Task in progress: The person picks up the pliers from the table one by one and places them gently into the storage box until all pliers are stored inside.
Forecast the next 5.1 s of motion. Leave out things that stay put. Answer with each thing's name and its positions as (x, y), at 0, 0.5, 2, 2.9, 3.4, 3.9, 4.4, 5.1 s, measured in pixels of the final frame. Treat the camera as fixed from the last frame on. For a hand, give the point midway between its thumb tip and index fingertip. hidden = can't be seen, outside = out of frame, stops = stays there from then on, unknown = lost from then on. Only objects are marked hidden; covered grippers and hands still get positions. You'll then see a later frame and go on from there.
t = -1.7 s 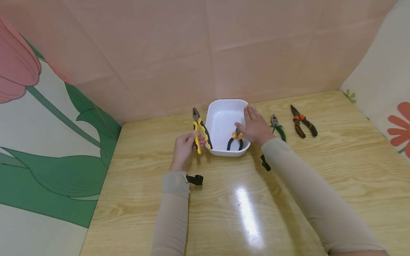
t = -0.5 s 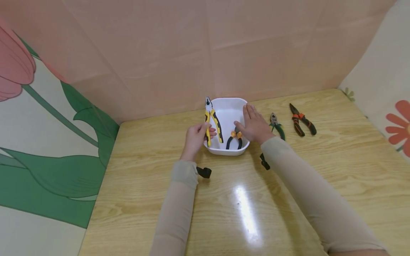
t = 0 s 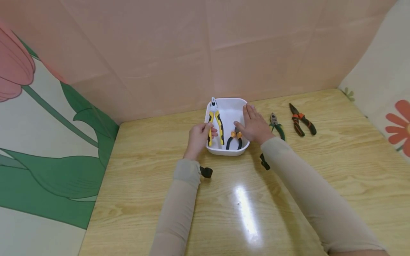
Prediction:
yellow and black pliers: (215, 118) (219, 121) (224, 126) (225, 129) stops
left hand: (221, 125) (223, 126) (226, 133) (228, 135) (228, 136) (229, 135) (228, 135) (225, 135)

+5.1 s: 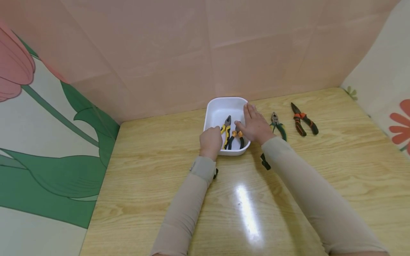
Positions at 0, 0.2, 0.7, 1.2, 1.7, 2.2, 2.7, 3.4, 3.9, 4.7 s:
left hand: (226, 135) (226, 135) (226, 133) (227, 131) (227, 128) (226, 124) (224, 118) (223, 124) stops

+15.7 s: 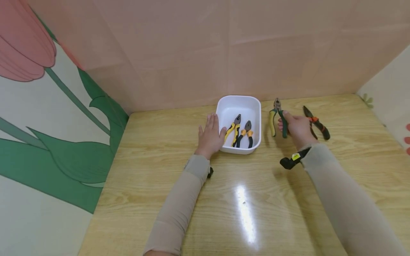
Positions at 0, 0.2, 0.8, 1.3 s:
green and yellow pliers: (278, 114) (276, 111) (268, 109) hidden
right hand: (289, 115) (288, 113) (280, 110) unknown

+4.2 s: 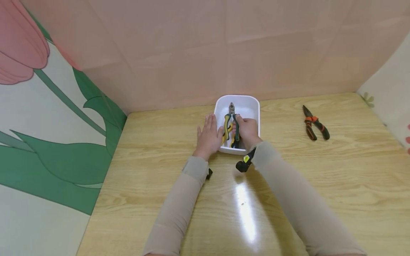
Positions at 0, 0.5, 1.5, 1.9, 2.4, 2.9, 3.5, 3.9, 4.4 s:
green and yellow pliers: (231, 119) (228, 122) (226, 126) stops
right hand: (243, 118) (240, 121) (237, 124) (236, 126) (236, 128) (235, 128) (236, 125) (237, 124) (237, 122)

